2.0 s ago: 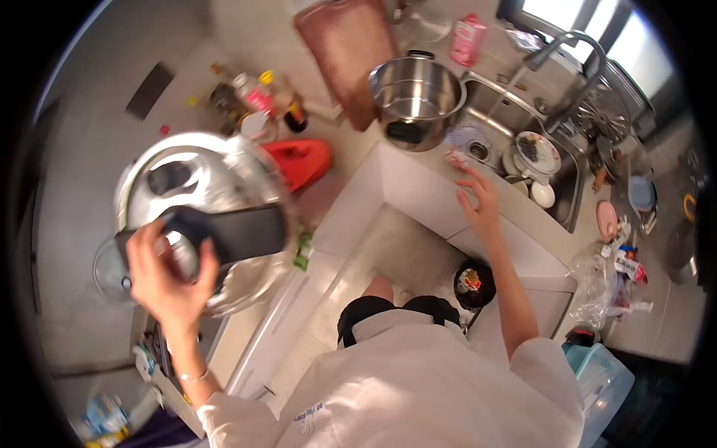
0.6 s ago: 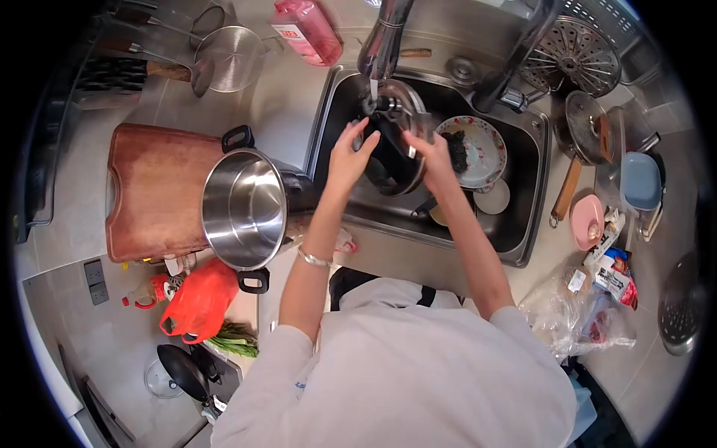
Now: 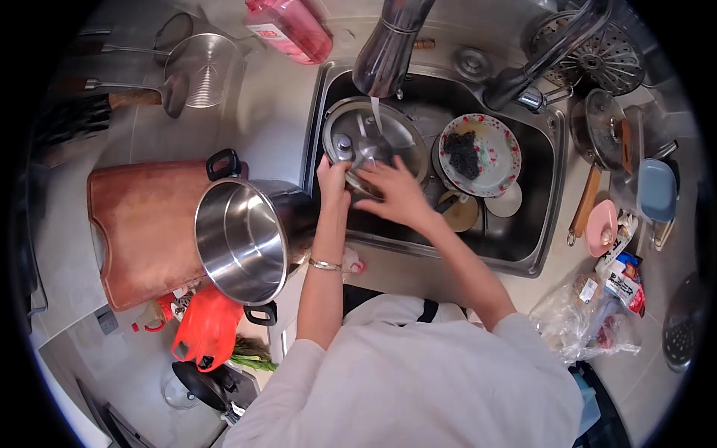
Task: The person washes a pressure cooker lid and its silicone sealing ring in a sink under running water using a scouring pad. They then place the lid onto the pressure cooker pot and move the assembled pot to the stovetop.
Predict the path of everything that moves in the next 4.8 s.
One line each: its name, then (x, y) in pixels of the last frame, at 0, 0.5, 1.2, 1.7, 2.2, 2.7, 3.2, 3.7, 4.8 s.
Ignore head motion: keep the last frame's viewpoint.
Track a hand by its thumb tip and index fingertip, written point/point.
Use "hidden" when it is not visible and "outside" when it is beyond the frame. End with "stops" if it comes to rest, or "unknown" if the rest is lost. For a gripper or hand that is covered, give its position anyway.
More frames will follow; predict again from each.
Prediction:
steel pressure cooker lid: (373, 143) (382, 143) (392, 159) (392, 159) (395, 158) (392, 158) (392, 158) (390, 159) (386, 137)
dark steel wool scouring pad: (462, 152) (456, 136) hidden hidden hidden (363, 133) (351, 142) (359, 137) (414, 152)
left hand: (350, 165)/(343, 147) (362, 168)/(351, 151) (360, 165)/(368, 172) (362, 168)/(367, 176) (360, 165)/(365, 173) (356, 163)/(362, 170) (356, 163)/(354, 170) (357, 163)/(355, 168) (338, 144)/(353, 137)
right hand: (371, 195)/(365, 173) (463, 146)/(463, 130) (389, 146)/(396, 130) (394, 157)/(398, 140) (376, 161)/(367, 146) (367, 141)/(367, 127) (358, 138)/(354, 132) (368, 134)/(365, 126) (352, 153)/(360, 155)

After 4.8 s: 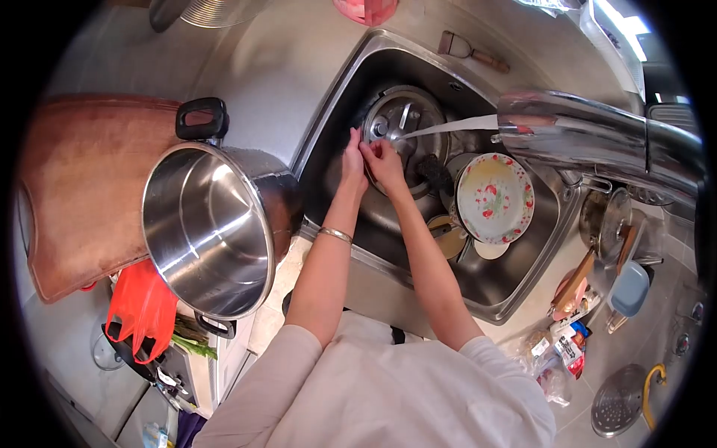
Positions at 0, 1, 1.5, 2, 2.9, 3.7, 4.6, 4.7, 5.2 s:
steel pressure cooker lid: (404, 139) (400, 143) (398, 156) (398, 156) (398, 156) (398, 156) (398, 156) (399, 158) (406, 160)
translucent silicone sealing ring: hidden (430, 127) (413, 126) (423, 138) (394, 141) (412, 191) (392, 189) (391, 184) (426, 152)
left hand: (351, 128)/(369, 125) (354, 121)/(348, 119) (414, 110)/(427, 116) (427, 128)/(426, 128) (413, 162)/(406, 160) (420, 152)/(416, 144) (385, 140)/(379, 139) (391, 140)/(382, 143) (402, 122)/(390, 134)
right hand: (363, 145)/(369, 149) (454, 111)/(434, 109) (413, 168)/(419, 157) (439, 177)/(444, 171) (424, 146)/(425, 136) (433, 150)/(432, 151) (412, 142)/(446, 126) (426, 151)/(455, 141) (419, 176)/(437, 172)

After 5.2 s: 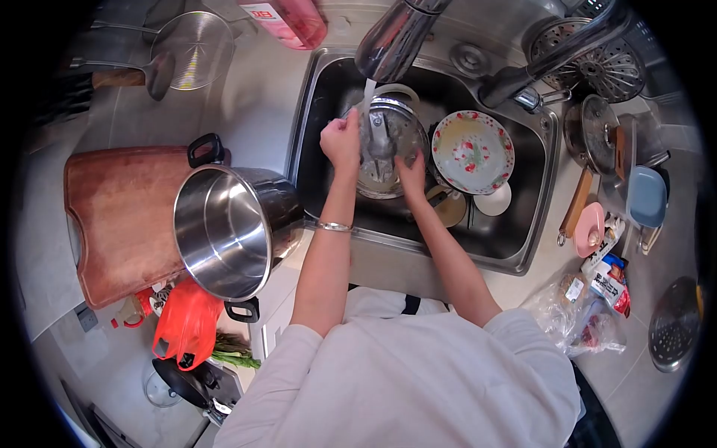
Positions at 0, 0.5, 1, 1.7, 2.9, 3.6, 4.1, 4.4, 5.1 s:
translucent silicone sealing ring: (384, 129) (369, 131) (351, 128) (344, 119) (347, 120) (353, 136) (358, 156) (363, 156) (371, 141)
left hand: (354, 111)/(352, 125) (337, 127)/(346, 134) (349, 132)/(359, 136) (364, 110)/(359, 106) (364, 124)/(367, 126) (346, 147)/(338, 148) (314, 139)/(312, 148) (331, 133)/(331, 140) (346, 121)/(340, 132)
right hand: (397, 155)/(414, 147) (391, 138)/(385, 140) (372, 133)/(369, 133) (395, 119)/(399, 117) (367, 130)/(366, 143) (354, 124)/(369, 114) (410, 110)/(414, 109) (421, 126)/(424, 123) (399, 98)/(400, 94)

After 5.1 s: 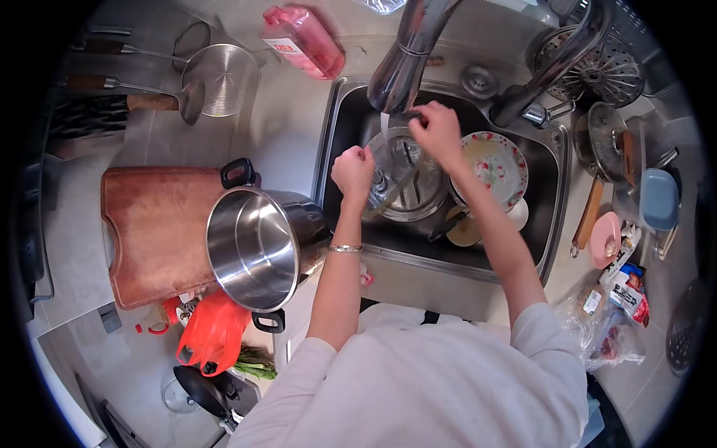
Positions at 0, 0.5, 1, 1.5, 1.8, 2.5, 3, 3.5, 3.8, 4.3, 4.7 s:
translucent silicone sealing ring: (390, 166) (391, 176) (392, 173) (392, 173) (395, 171) (398, 177) (385, 184) (394, 183) (393, 178) (405, 181) (393, 177)
dark steel wool scouring pad: (414, 116) (375, 129) (385, 141) (385, 144) (392, 146) (391, 134) (393, 142) (385, 133) (379, 143) (414, 125) (369, 137)
left hand: (366, 147)/(361, 157) (373, 144)/(368, 150) (373, 141)/(367, 150) (369, 130)/(363, 138) (373, 140)/(372, 153) (369, 157)/(362, 156) (366, 161)/(366, 177) (360, 175)/(354, 173) (368, 149)/(360, 154) (361, 190)/(366, 200) (368, 145)/(351, 130)
right hand: (414, 124)/(415, 121) (393, 140)/(401, 129) (388, 145)/(382, 133) (370, 135)/(367, 131) (382, 146)/(379, 132) (383, 139)/(385, 118) (383, 146)/(380, 127) (375, 140)/(374, 121) (370, 148)/(365, 127) (399, 120)/(399, 107) (364, 145)/(357, 124)

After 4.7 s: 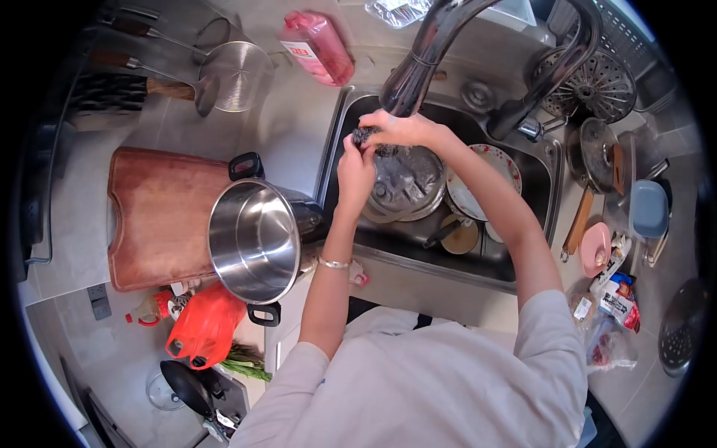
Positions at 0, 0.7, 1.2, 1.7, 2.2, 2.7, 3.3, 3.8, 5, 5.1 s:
translucent silicone sealing ring: (394, 179) (407, 184) (395, 179) (403, 183) (384, 182) (395, 186) (396, 187) (372, 196) (386, 181) (383, 174)
dark steel wool scouring pad: (374, 141) (413, 132) (378, 143) (398, 131) (374, 141) (373, 136) (378, 126) (428, 108) (407, 164) (407, 164)
left hand: (373, 148)/(357, 134) (369, 194)/(371, 201) (371, 147)/(363, 151) (355, 175)/(364, 190) (365, 160)/(355, 151) (362, 147)/(361, 163) (352, 164)/(357, 183) (336, 177)/(345, 193) (340, 174)/(347, 177) (343, 172)/(348, 174)
right hand: (369, 148)/(364, 129) (398, 126)/(401, 112) (370, 145)/(370, 125) (387, 127)/(397, 117) (370, 145)/(368, 127) (370, 140)/(367, 120) (384, 128)/(383, 119) (426, 101)/(426, 98) (395, 134)/(392, 143) (390, 135)/(389, 138)

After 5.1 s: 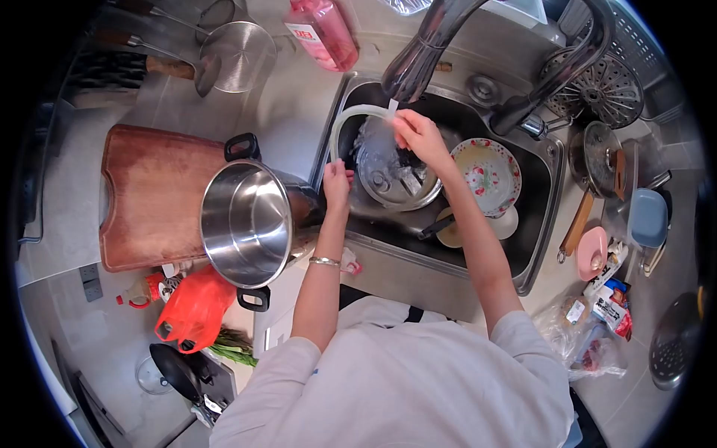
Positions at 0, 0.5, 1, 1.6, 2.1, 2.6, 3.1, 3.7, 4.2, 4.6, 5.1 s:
translucent silicone sealing ring: (381, 161) (398, 132) (380, 182) (176, 235) (227, 245) (254, 243) (208, 236) (274, 129) (319, 163) (378, 171) (430, 194)
left hand: (341, 157)/(345, 160) (377, 139)/(373, 137) (318, 183)/(317, 170) (162, 257)/(158, 251) (196, 251)/(193, 240) (223, 263)/(228, 249) (180, 231)/(181, 219) (175, 102)/(164, 89) (242, 149)/(236, 139) (338, 209)/(323, 205) (362, 215)/(358, 212)
right hand: (391, 122)/(389, 125) (407, 115)/(408, 107) (436, 171)/(426, 155) (195, 237)/(192, 222) (262, 228)/(250, 220) (279, 267)/(275, 253) (231, 244)/(233, 231) (404, 175)/(406, 141) (398, 215)/(390, 187) (442, 213)/(442, 187) (513, 215)/(512, 204)

